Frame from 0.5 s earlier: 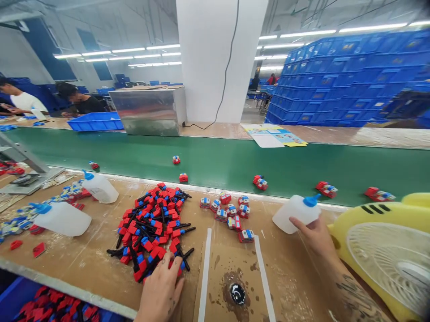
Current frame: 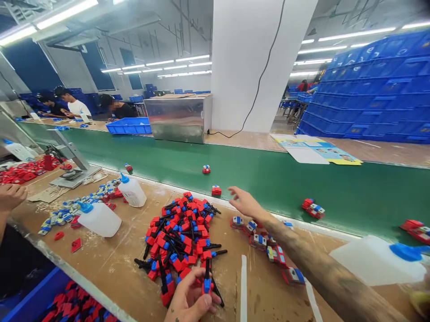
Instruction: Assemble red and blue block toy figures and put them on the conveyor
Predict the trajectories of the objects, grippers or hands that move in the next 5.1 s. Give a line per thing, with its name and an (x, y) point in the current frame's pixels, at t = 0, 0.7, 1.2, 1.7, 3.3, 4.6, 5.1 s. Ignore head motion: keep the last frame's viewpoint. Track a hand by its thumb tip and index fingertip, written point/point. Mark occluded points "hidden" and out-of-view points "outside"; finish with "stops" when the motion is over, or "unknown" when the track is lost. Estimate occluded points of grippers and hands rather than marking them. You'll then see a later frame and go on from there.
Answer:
red and blue block piece with black rod: (207, 283) (239, 297) outside outside hidden (283, 196) (283, 196)
red, white and blue block figure body: (216, 191) (296, 260) outside outside hidden (282, 202) (282, 202)
red and blue block piece with black rod: hidden hidden hidden hidden hidden (220, 302) outside
red, white and blue block figure body: (206, 169) (206, 169) (206, 169) (206, 169) (206, 169) outside outside
left hand: (207, 296)/(210, 275) outside/(256, 301) outside outside unknown
right hand: (231, 201)/(229, 194) (296, 273)/(291, 247) outside outside (250, 175)/(249, 171) outside outside

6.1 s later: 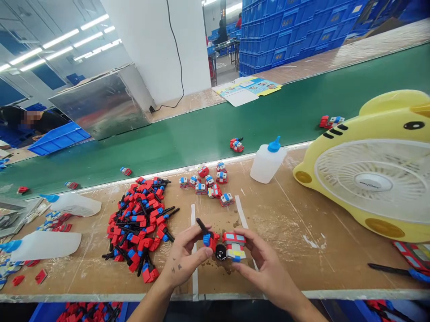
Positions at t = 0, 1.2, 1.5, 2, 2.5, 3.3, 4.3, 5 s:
red and blue block piece with black rod: (210, 240) (187, 161) (204, 140) (215, 147) (251, 132) stops
red, white and blue block figure body: (234, 245) (196, 169) (203, 163) (214, 154) (254, 135) stops
red and blue block piece with black rod: hidden hidden hidden hidden (158, 227) (203, 257) (208, 241) (204, 181)
red, white and blue block figure body: (226, 199) (226, 199) (226, 201) (244, 206) (261, 228) (248, 233) (239, 237) (214, 190)
left hand: (211, 248)/(210, 227) (207, 172)/(197, 160) (213, 148)/(207, 145) (222, 149)/(217, 145) (157, 243)/(164, 239) (195, 270)/(211, 269) (207, 250)/(214, 235) unknown
right hand: (235, 262)/(234, 232) (224, 202)/(224, 183) (229, 206)/(223, 199) (254, 200)/(244, 197) (270, 234)/(255, 216) (257, 237)/(245, 223) (241, 253)/(241, 225) (220, 197)/(217, 181)

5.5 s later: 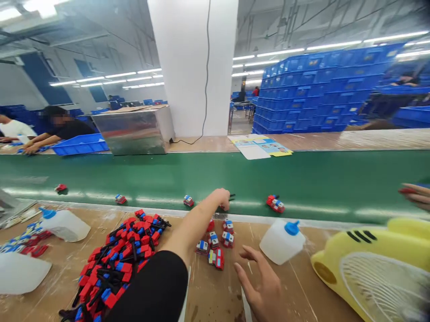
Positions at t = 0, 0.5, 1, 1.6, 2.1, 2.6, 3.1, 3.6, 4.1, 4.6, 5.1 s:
red and blue block piece with black rod: (226, 199) (239, 199) stops
red, white and blue block figure body: (221, 207) (241, 205) stops
red and blue block piece with black rod: hidden hidden (142, 281) outside outside outside (210, 307) (224, 191) (228, 196) (233, 202) (239, 209)
red, white and blue block figure body: (189, 201) (189, 201) (194, 216) outside outside outside outside hidden hidden hidden (242, 213)
red, white and blue block figure body: (121, 199) (121, 199) (121, 199) (121, 199) (121, 199) (121, 199) (121, 199) (121, 199) (121, 199) (157, 205) outside
left hand: (232, 202)/(229, 198) (190, 208)/(189, 203) (150, 285)/(156, 280) outside/(177, 312) outside outside outside/(214, 280) (233, 197)/(229, 193) (193, 215)/(191, 211) outside outside
right hand: (238, 263)/(240, 248) (197, 191)/(199, 187) (191, 216)/(193, 207) outside/(240, 305) outside outside outside/(230, 313) (241, 298)/(247, 275) (179, 191)/(180, 187) (167, 207)/(168, 199) outside/(253, 309)

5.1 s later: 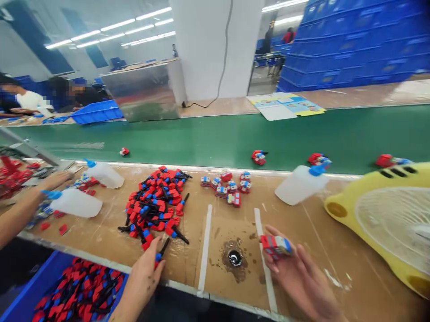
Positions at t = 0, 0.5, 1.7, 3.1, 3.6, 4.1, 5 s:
red and blue block piece with black rod: (159, 258) (174, 260) (234, 249) (236, 151) (242, 156) (292, 151) (292, 151)
red, white and blue block figure body: (276, 245) (280, 266) (268, 261) (231, 163) (239, 164) (259, 160) (259, 160)
red and blue block piece with black rod: hidden hidden hidden hidden hidden (161, 251) (196, 241)
red, white and blue block figure body: (234, 199) (234, 199) (234, 199) (236, 198) (268, 224) (281, 247) (274, 250)
left hand: (162, 257)/(163, 239) (165, 255)/(174, 244) (231, 258)/(234, 244) (243, 153)/(239, 151) (248, 159)/(243, 153) (159, 265)/(172, 251) (197, 252)/(201, 230)
right hand: (292, 243)/(272, 228) (292, 279)/(270, 246) (287, 277)/(272, 246) (234, 200)/(238, 191) (280, 240)/(271, 211) (288, 252)/(277, 236) (286, 258)/(272, 235)

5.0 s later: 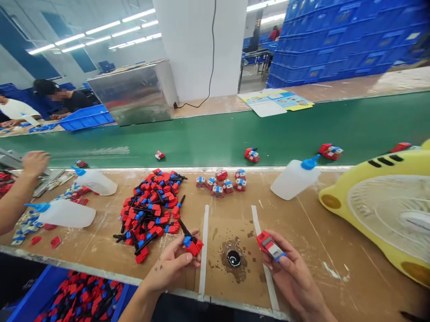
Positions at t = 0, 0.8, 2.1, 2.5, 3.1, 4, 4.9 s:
red and blue block piece with black rod: (192, 244) (233, 266) (241, 125) (320, 139) stops
red, white and blue block figure body: (271, 247) (284, 261) (234, 143) (306, 151) stops
red and blue block piece with black rod: hidden hidden hidden hidden (158, 222) (221, 243) (258, 265)
red, white and blue block figure body: (160, 156) (160, 156) (160, 156) (160, 156) (191, 157) (285, 257) (288, 262)
left hand: (193, 256)/(197, 232) (225, 272)/(237, 277) (244, 146)/(239, 141) unknown
right hand: (283, 254)/(268, 232) (287, 275)/(275, 244) (244, 178)/(243, 169) (201, 138)/(200, 138) (187, 162)/(188, 155) (294, 269)/(278, 241) (288, 273)/(272, 246)

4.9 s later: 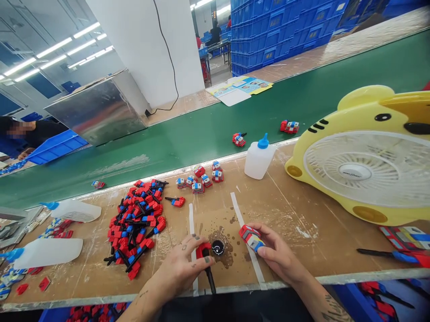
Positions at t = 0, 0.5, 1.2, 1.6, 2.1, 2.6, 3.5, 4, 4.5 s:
red and blue block piece with black rod: (204, 251) (210, 249) (189, 226) (158, 173) (194, 143) (186, 147) stops
red, white and blue block figure body: (251, 239) (250, 242) (206, 234) (178, 181) (196, 155) (190, 152) stops
red and blue block piece with black rod: (177, 202) (177, 202) (177, 202) (177, 202) (177, 203) (177, 204) (176, 222) (183, 234) (209, 259)
red, white and blue block figure body: (218, 176) (218, 176) (218, 176) (218, 176) (218, 176) (220, 177) (234, 226) (243, 225) (245, 233)
left hand: (197, 262)/(216, 261) (205, 261)/(220, 261) (211, 238)/(210, 217) (206, 186)/(194, 172) (208, 149)/(205, 147) (178, 203)/(177, 201) (178, 214)/(181, 214) (179, 235)/(183, 228) (205, 265)/(219, 268)
right hand: (259, 248)/(247, 227) (254, 257)/(244, 232) (226, 244)/(214, 225) (208, 198)/(203, 181) (216, 182)/(216, 176) (215, 184)/(217, 176) (241, 228)/(232, 213) (249, 226)/(240, 215) (251, 236)/(240, 218)

